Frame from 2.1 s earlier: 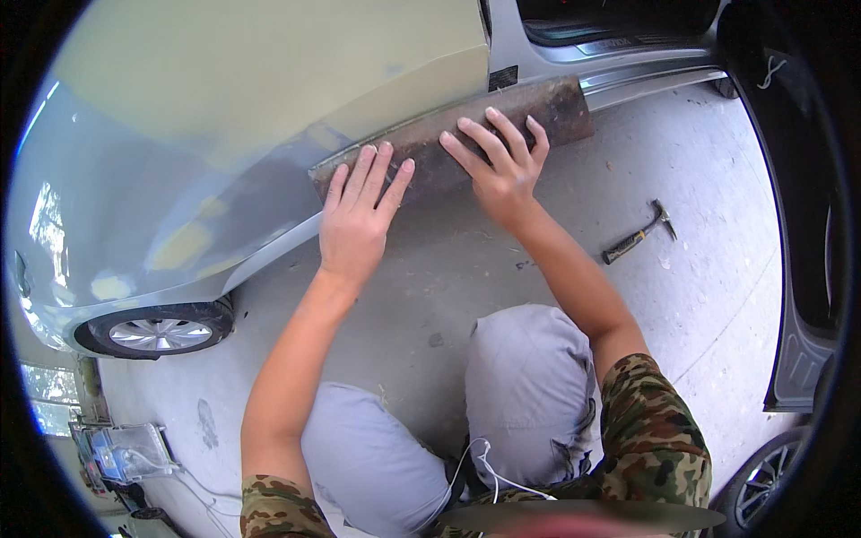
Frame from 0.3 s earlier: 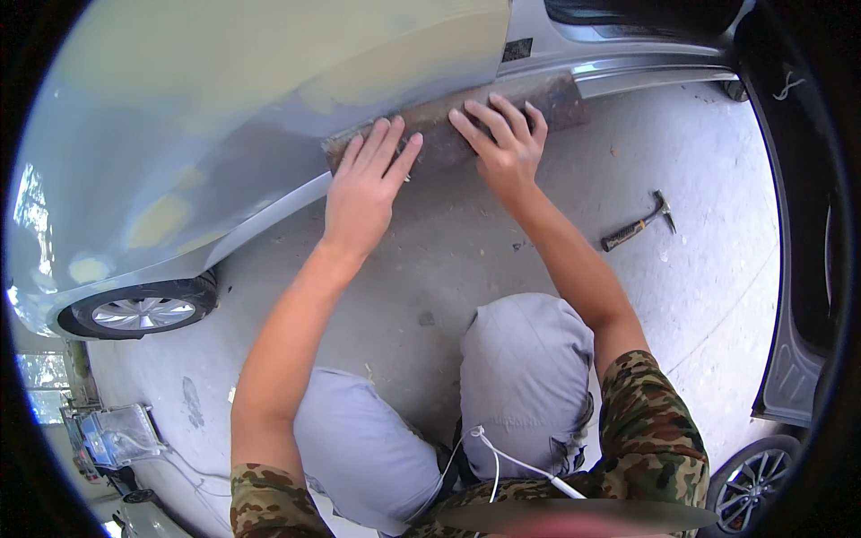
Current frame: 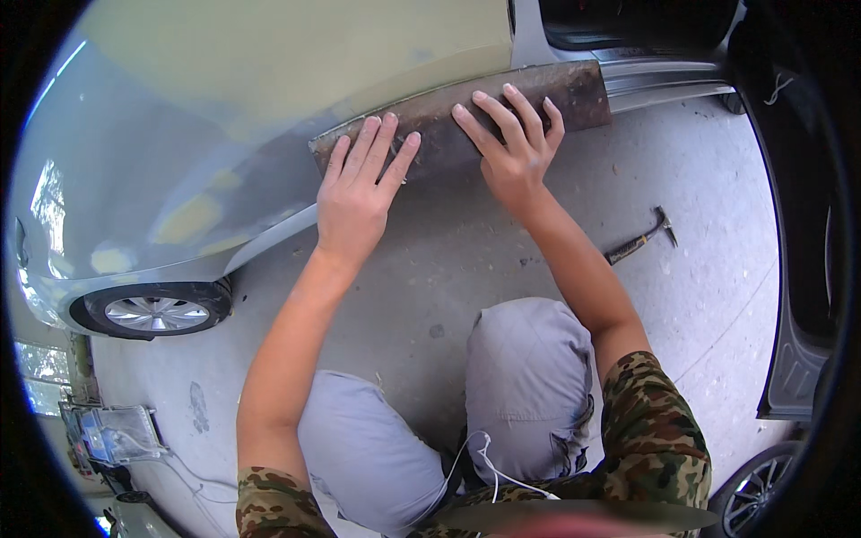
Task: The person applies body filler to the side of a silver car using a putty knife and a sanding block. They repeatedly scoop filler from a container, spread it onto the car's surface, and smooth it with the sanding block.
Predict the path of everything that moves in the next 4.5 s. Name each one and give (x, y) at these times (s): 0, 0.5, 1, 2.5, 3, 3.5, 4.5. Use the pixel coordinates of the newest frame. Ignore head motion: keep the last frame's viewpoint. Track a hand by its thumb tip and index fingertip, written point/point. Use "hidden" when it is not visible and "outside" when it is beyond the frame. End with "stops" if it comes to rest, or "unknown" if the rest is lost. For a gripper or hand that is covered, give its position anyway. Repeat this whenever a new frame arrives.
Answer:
long rusty metal spreader blade: (457, 124) (450, 99) (448, 112) (453, 108) (447, 99) (446, 111) (431, 205)
left hand: (378, 175)/(415, 134) (367, 153)/(402, 112) (373, 160)/(409, 124) (385, 167)/(420, 130) (382, 156)/(415, 119) (385, 162)/(417, 131) (394, 236)/(411, 209)
right hand: (481, 129)/(457, 113) (475, 101)/(445, 88) (470, 115)/(447, 103) (488, 104)/(460, 90) (486, 94)/(454, 81) (479, 109)/(455, 98) (466, 207)/(447, 200)

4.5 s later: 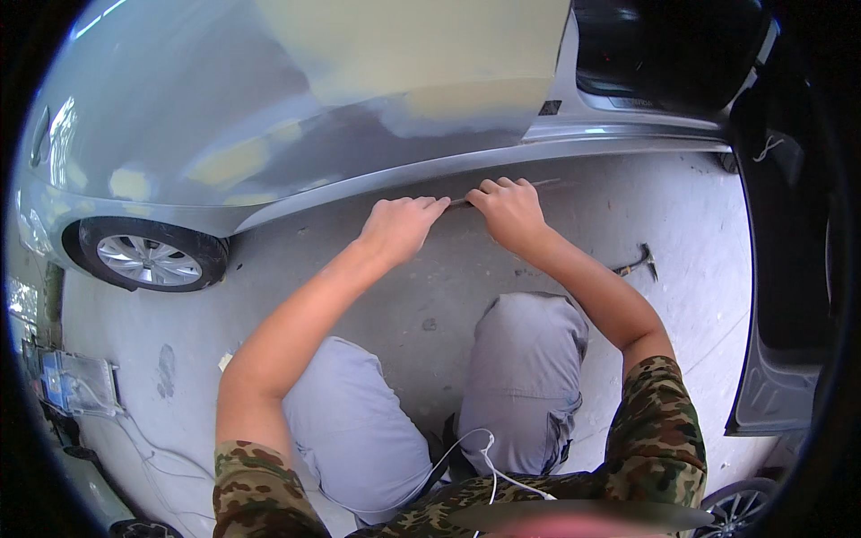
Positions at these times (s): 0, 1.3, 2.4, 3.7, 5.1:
long rusty metal spreader blade: (460, 202) (216, 439) (209, 406) (268, 352) (255, 360)
wide steel putty scraper: hidden (273, 359) (302, 305) (346, 312) (480, 139)
left hand: (423, 222)/(442, 201) (223, 427)/(209, 422) (213, 404)/(209, 385) (282, 369)/(281, 341) (278, 370)/(273, 341)
right hand: (488, 209)/(473, 200) (278, 350)/(287, 348) (306, 287)/(305, 287) (335, 300)/(346, 296) (467, 163)/(458, 145)

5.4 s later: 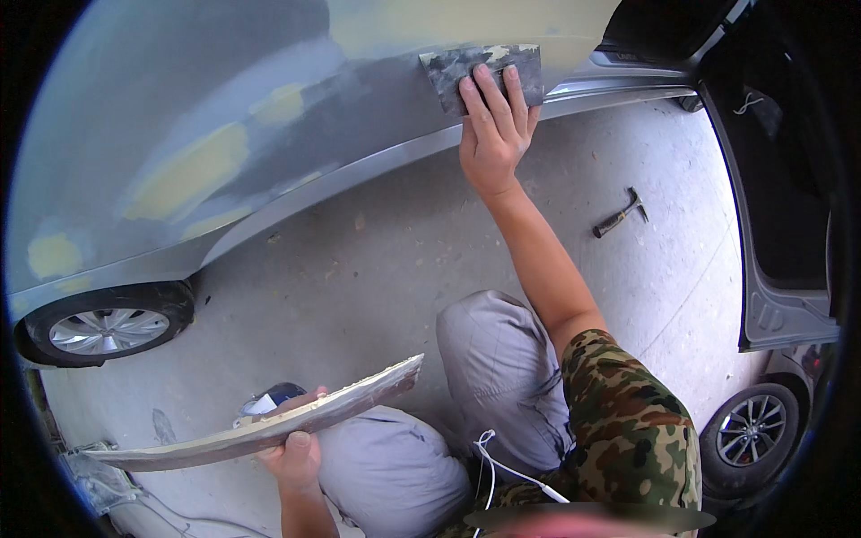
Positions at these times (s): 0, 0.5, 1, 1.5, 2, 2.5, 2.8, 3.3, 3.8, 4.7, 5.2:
long rusty metal spreader blade: (269, 428) (226, 436) (189, 438) outside outside outside outside outside outside (136, 505) (155, 466)
wide steel putty scraper: (483, 77) (446, 192) (294, 381) (395, 279) (294, 521) (380, 488) (440, 323) (445, 375) (386, 424) (294, 357) (242, 325)
left hand: (295, 439)/(289, 400) (294, 441)/(287, 403) (243, 434)/(222, 390) outside/(294, 518) outside/(437, 501) outside/(429, 489) outside/(336, 504) (323, 523)/(305, 498) (427, 507)/(410, 479) (184, 477)/(185, 462) (186, 460)/(189, 454)
right hand: (467, 106)/(457, 85) (480, 213)/(463, 194) (363, 402)/(305, 392) (365, 281)/(319, 306) outside/(293, 524) (394, 510)/(388, 486) (470, 335)/(454, 332) (500, 355)/(494, 359) (412, 407)/(413, 395) (324, 349)/(315, 351) (238, 319)/(236, 311)

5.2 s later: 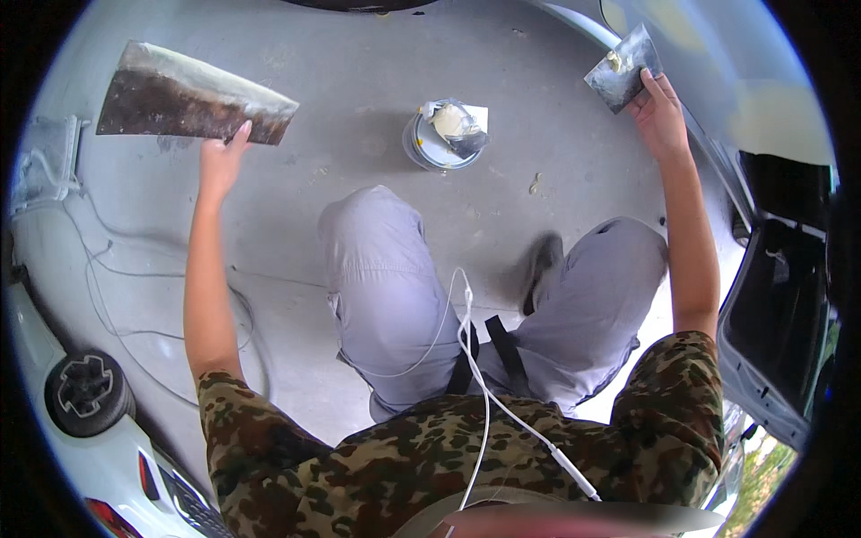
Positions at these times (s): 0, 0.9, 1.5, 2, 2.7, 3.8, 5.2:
long rusty metal spreader blade: (195, 100) outside outside outside stops
wide steel putty scraper: (623, 69) (672, 145) (622, 183) (629, 177) (637, 166) (729, 127) (785, 152)
small black-handled scraper holding filler: (459, 128) (459, 128) (459, 128) (459, 128) (443, 100) (671, 41) (692, 175)
left hand: (247, 121)/(248, 120) (346, 51)/(334, 51) (431, 39)/(428, 35) outside (457, 127)/(416, 130) (673, 89)/(669, 101) (678, 172)/(664, 176)
right hand: (645, 70)/(635, 63) (687, 148)/(686, 156) (636, 187)/(630, 185) (640, 172)/(633, 169) (648, 180)/(642, 185) (748, 154)/(743, 143) (793, 183)/(792, 162)

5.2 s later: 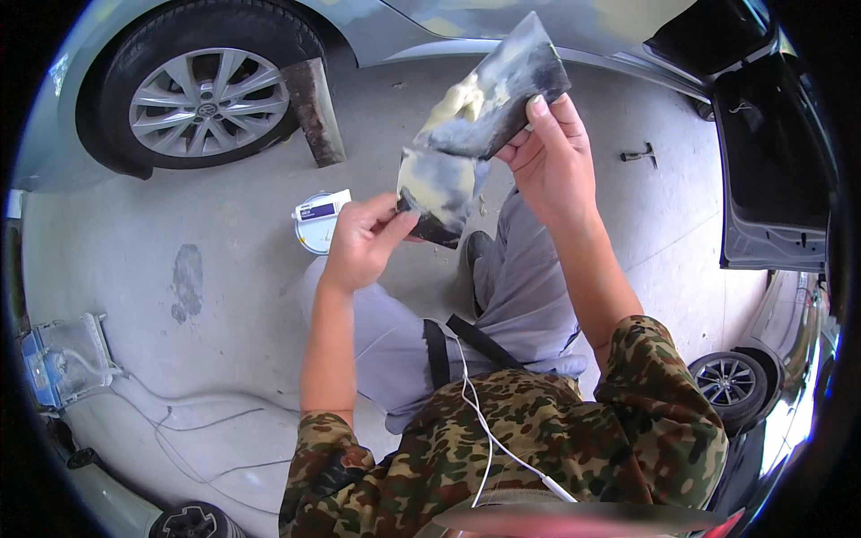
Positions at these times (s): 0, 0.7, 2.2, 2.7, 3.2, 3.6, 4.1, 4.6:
wide steel putty scraper: (495, 91) (459, 103) (501, 58) (488, 23) (464, 13) (474, 7) (508, 11) (525, 14)
small black-handled scraper holding filler: (439, 195) (399, 149) (360, 96) (345, 146) (355, 159) (367, 154) (388, 146) (403, 139)
left hand: (408, 213)/(410, 218) (389, 174)/(393, 166) (342, 132)/(346, 136) (330, 176)/(334, 175) (343, 186)/(348, 194) (356, 181)/(359, 187) (373, 173)/(375, 172) (387, 163)/(392, 164)
right hand: (535, 103)/(518, 86) (507, 139)/(490, 113) (509, 59)/(501, 51) (476, 38)/(469, 30) (442, 24)/(436, 16) (450, 19)/(446, 8) (487, 19)/(482, 11) (506, 21)/(500, 12)

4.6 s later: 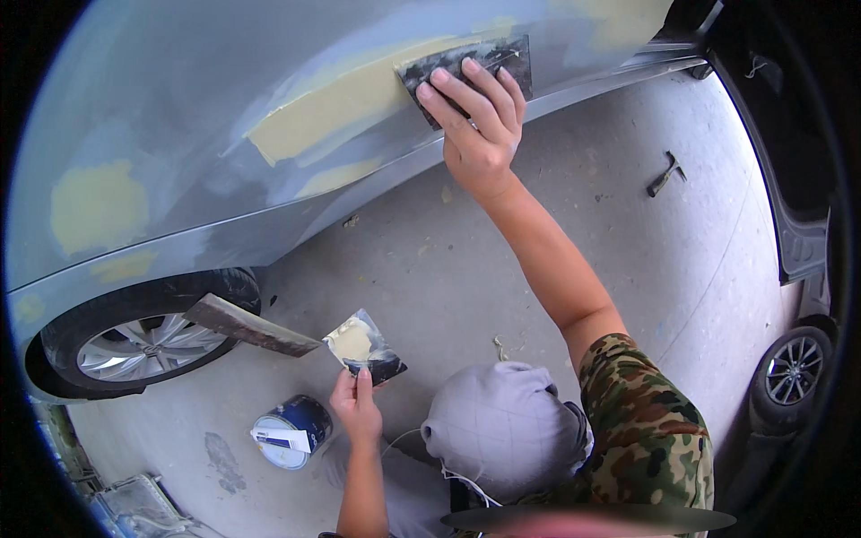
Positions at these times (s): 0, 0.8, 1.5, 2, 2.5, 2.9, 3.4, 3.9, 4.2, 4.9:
wide steel putty scraper: (465, 78) (405, 107) (355, 112) (425, 90) (455, 100) (452, 90) (474, 70) (486, 57) (475, 80) (493, 66)
small black-handled scraper holding filler: (363, 348) (362, 353) (372, 357) (382, 346) (387, 344) (383, 349) (383, 348) (390, 348) (397, 344) (391, 348)
left hand: (360, 369)/(367, 363) (360, 374)/(369, 372) (369, 376)/(376, 374) (378, 368)/(385, 364) (382, 366)/(389, 364) (380, 371)/(387, 368) (381, 370)/(388, 367) (387, 369)/(394, 366) stops
right hand: (439, 106)/(419, 95) (372, 146)/(354, 133) (328, 166)/(306, 153) (401, 129)/(377, 120) (431, 127)/(414, 118) (433, 118)/(410, 108) (456, 99)/(431, 85) (478, 84)/(445, 70) (471, 102)/(441, 89) (492, 93)/(454, 76)

